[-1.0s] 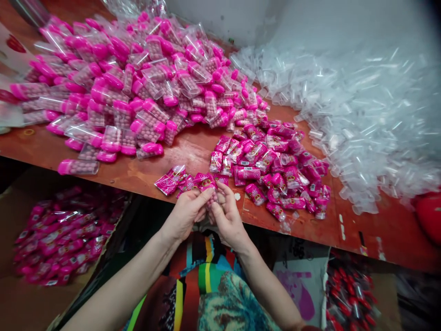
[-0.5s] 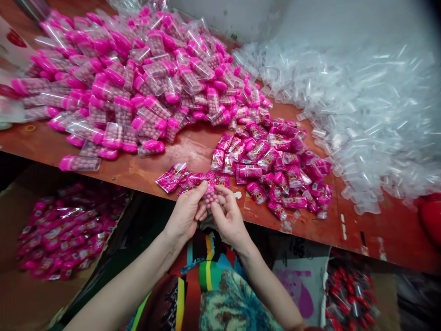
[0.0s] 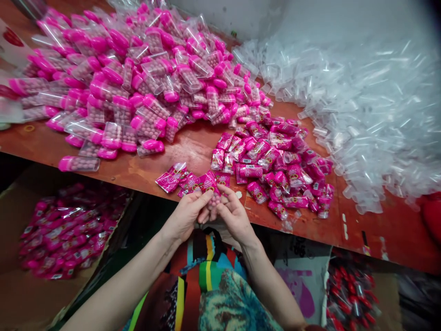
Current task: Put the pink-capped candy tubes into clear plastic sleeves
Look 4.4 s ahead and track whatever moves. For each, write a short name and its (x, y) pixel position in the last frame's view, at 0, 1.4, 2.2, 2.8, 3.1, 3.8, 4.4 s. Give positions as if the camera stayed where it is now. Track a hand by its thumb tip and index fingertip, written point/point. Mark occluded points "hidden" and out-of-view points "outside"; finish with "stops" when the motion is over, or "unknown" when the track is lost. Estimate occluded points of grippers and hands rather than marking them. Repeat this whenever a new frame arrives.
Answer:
pink-capped candy tube: (79, 164) (43, 170) (126, 183) (224, 197) (256, 201) (260, 200) (250, 201)
pink printed plastic sleeve: hidden (219, 186) (219, 186) (219, 186) (222, 181) (231, 192) (226, 197)
left hand: (215, 191)/(213, 212) (78, 175)/(76, 172) (134, 182)/(121, 177) (221, 198)/(216, 180) (222, 195)/(228, 186) (231, 202)/(230, 191) (234, 197)/(228, 205)
right hand: (215, 203)/(216, 189) (245, 174)/(249, 165) (227, 193)/(222, 187) (227, 194)/(226, 191) (251, 196)/(252, 194) (241, 196)/(246, 189) (234, 196)/(239, 190)

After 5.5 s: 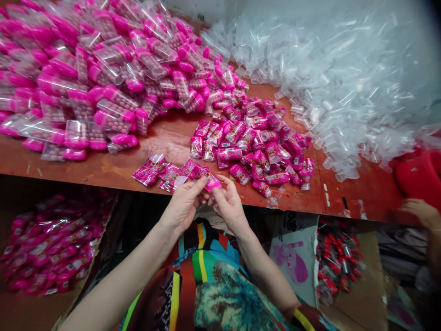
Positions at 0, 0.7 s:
pink printed plastic sleeve: (205, 191) (204, 179)

